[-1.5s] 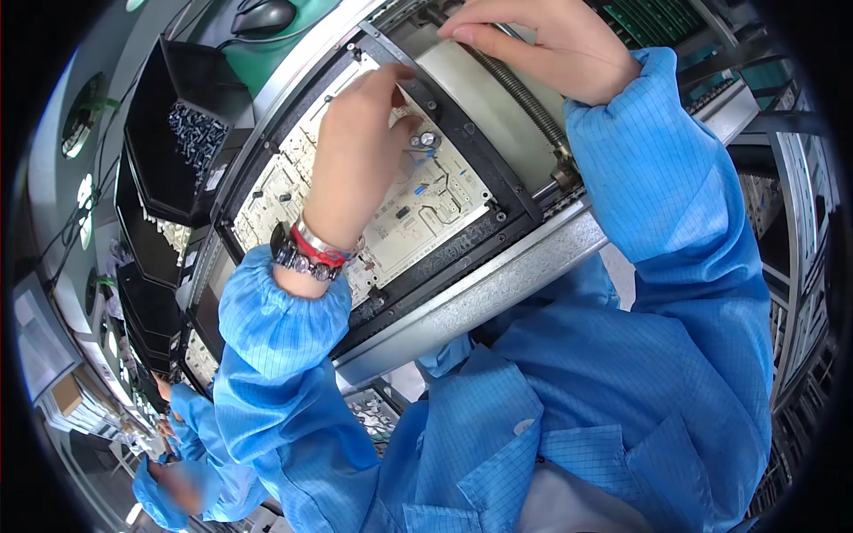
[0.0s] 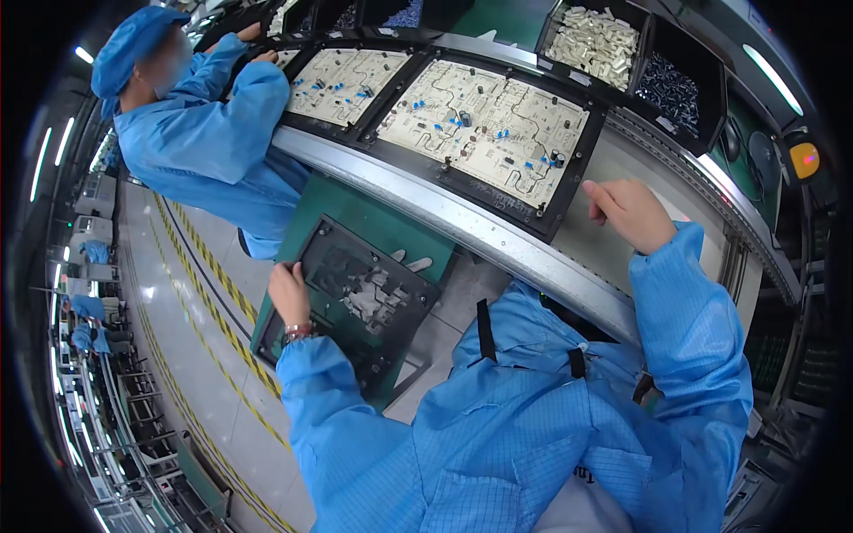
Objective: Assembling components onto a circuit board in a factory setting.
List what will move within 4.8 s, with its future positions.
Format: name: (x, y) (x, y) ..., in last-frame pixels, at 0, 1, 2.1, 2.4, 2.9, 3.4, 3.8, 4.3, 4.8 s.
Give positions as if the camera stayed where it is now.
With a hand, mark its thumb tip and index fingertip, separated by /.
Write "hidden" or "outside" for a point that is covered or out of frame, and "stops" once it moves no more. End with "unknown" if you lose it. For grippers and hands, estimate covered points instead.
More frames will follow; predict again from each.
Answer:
black carrier tray: (353, 304) (654, 259) (694, 278) (702, 286) (694, 277) (686, 272) (678, 258) stops
white circuit board: hidden hidden hidden hidden (637, 485) (585, 486) (688, 441) (734, 193) (736, 191)
left hand: (297, 266)/(289, 269) (615, 155)/(607, 138) (635, 179)/(630, 183) (641, 180)/(637, 188) (629, 170)/(626, 176) (621, 166)/(626, 177) (601, 171)/(605, 177) (599, 200)/(599, 194) (596, 206)/(600, 196)
right hand: (587, 184)/(598, 219) (761, 317)/(743, 314) (731, 445)/(740, 442) (639, 500)/(640, 494) (645, 507)/(646, 502) (526, 483)/(532, 485) (605, 513)/(643, 480) (724, 286)/(730, 265) (722, 283)/(726, 260)

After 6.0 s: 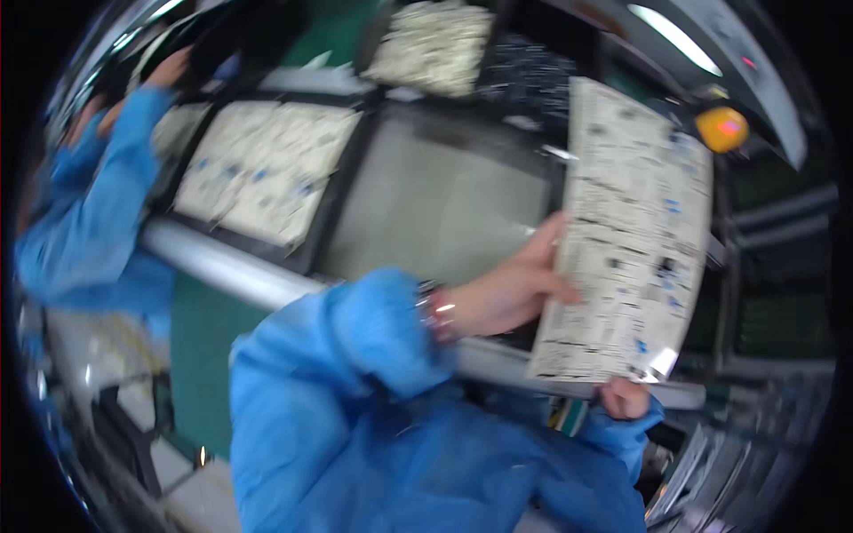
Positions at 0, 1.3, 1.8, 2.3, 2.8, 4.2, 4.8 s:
white circuit board: (629, 237) (615, 280) (603, 285) (493, 264) stops
black carrier tray: hidden hidden hidden outside outside (178, 418) hidden
stack of black carrier trays: hidden hidden hidden outside outside (201, 425) hidden
left hand: (578, 305)/(590, 217) (538, 169)/(552, 161) (546, 317)/(564, 292) (558, 325)/(566, 288) (240, 531)/outside (231, 410)/(197, 393) (393, 243)/(378, 194)
right hand: (616, 383)/(625, 337) (680, 338)/(684, 323) (665, 342)/(672, 331) (671, 274)/(662, 263) (294, 311)/(294, 295) (486, 272)/(470, 256) (593, 303)/(585, 290)

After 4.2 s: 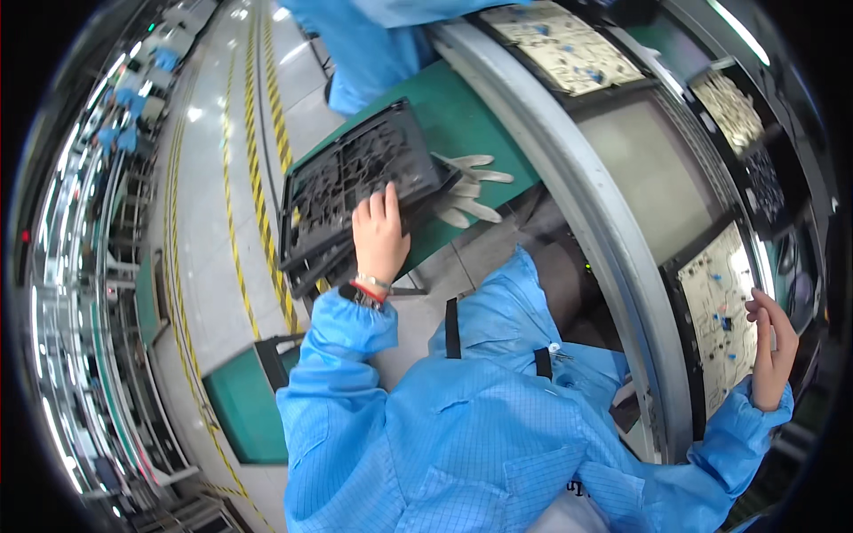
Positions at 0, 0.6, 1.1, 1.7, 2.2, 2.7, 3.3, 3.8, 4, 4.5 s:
left hand: (398, 231)/(391, 184) (694, 241)/(705, 200) (700, 235)/(713, 245) (670, 295)/(681, 289) (688, 266)/(704, 283) (728, 243)/(736, 252) (722, 232)/(741, 242) (723, 244)/(735, 252) (720, 240)/(733, 249) (725, 251)/(731, 249)
right hand: (763, 312)/(757, 295) (748, 406)/(749, 393) (687, 390)/(700, 371) (697, 389)/(700, 371) (686, 453)/(702, 430) (692, 440)/(705, 423) (708, 438)/(712, 434) (755, 303)/(758, 299) (755, 306)/(759, 302) (758, 379)/(762, 376)

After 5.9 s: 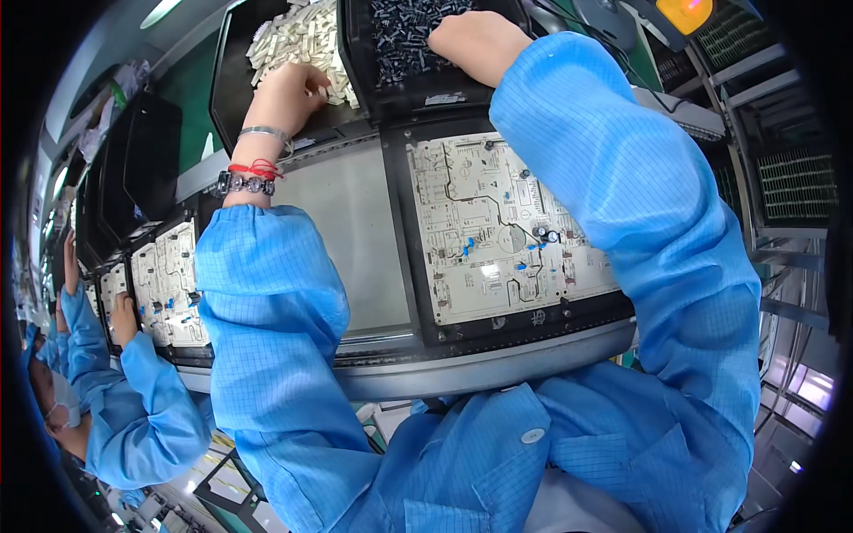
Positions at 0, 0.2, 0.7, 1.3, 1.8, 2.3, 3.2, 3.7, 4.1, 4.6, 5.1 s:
white plastic connector: hidden hidden (298, 68) (404, 185) (439, 198) (525, 201) (537, 210) (543, 215) stops
small black component: hidden hidden (511, 202) (486, 270) (481, 288) (494, 284) stops
small black component: hidden hidden hidden hidden hidden hidden hidden hidden (589, 97) (592, 247) (579, 258)
left hand: (321, 98)/(323, 85) (320, 89)/(314, 81) (295, 70)/(293, 42) (403, 201)/(403, 159) (414, 199)/(428, 175) (514, 217)/(519, 171) (514, 226)/(539, 201) (389, 93)/(403, 78) (314, 74)/(315, 67) (306, 72)/(305, 66) (397, 95)/(406, 69)
right hand: (456, 48)/(450, 47) (430, 37)/(449, 32) (522, 206)/(508, 193) (505, 279)/(495, 271) (500, 298)/(490, 281) (535, 67)/(530, 65) (591, 160)/(583, 117) (488, 49)/(483, 46) (604, 99)/(594, 90) (587, 253)/(585, 243) (575, 262)/(579, 256)

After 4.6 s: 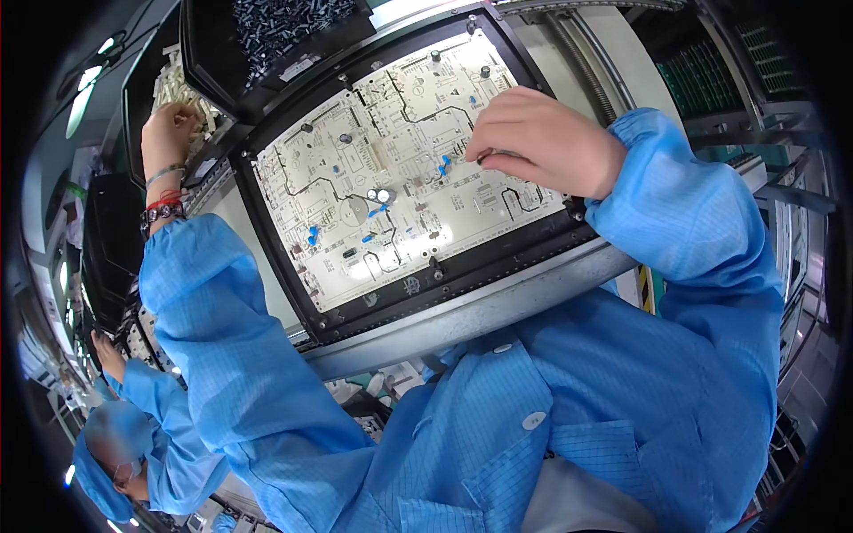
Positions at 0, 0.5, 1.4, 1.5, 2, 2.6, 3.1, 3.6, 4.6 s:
black carrier tray: (397, 171) (397, 171) (397, 171) (397, 171) (397, 171) (397, 171) (365, 177) (361, 187) (396, 111)
white circuit board: (397, 168) (397, 168) (397, 168) (397, 168) (397, 168) (397, 168) (366, 173) (355, 184) (396, 111)
black carrier tray: hidden hidden hidden hidden hidden hidden (339, 483) (451, 407) (683, 141)
white plastic connector: hidden (206, 114) (497, 79) (487, 84) (479, 93) hidden hidden hidden hidden
small black component: (481, 157) (478, 177) (453, 185) (453, 185) (453, 185) (453, 185) (453, 185) (453, 185) hidden
left hand: (191, 115)/(190, 110) (190, 124)/(195, 97) (493, 100)/(491, 66) (484, 103)/(484, 70) (470, 111)/(472, 76) (468, 104)/(476, 93) (211, 306)/(213, 272) (373, 434)/(367, 437) unknown
right hand: (489, 167)/(480, 155) (486, 182)/(484, 174) (570, 12)/(562, 4) (571, 8)/(559, 2) (571, 19)/(569, 29) (576, 24)/(576, 29) (496, 102)/(529, 115) (512, 139)/(532, 127) (768, 92)/(739, 77)

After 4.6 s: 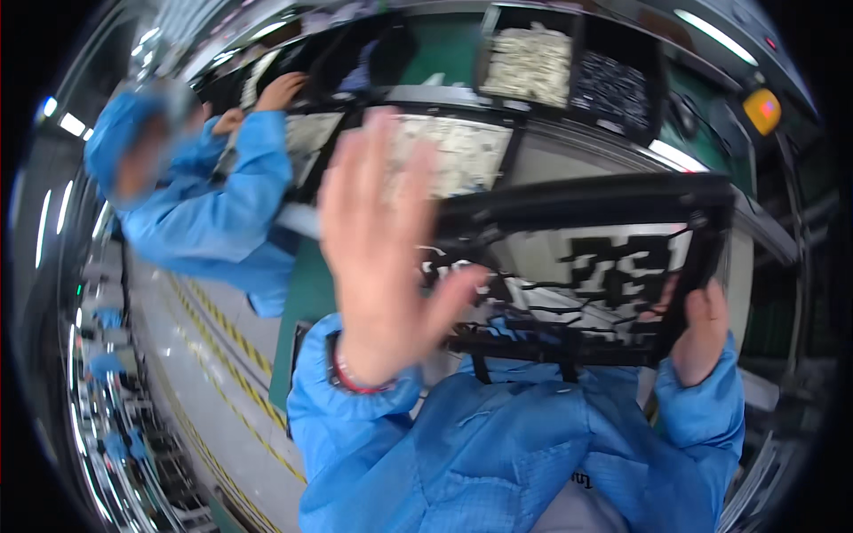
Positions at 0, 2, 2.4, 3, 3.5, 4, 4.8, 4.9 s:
black carrier tray: (573, 273) (649, 264) (661, 272) (641, 264) stops
white circuit board: hidden (652, 488) (598, 490) (729, 264) (707, 199) (656, 216) (643, 228) (628, 228)
left hand: (473, 246)/(404, 130) (577, 171)/(582, 184) (583, 175)/(592, 185) (547, 204)/(563, 186) (526, 196)/(543, 178) (523, 195)/(542, 179) (570, 253)/(582, 199) (541, 243)/(562, 188)
right hand: (693, 285)/(675, 268) (628, 503)/(630, 503) (533, 500)/(550, 492) (726, 367)/(739, 329) (723, 274)/(725, 245) (692, 332)/(692, 283) (631, 357)/(664, 295) (630, 367)/(650, 314)

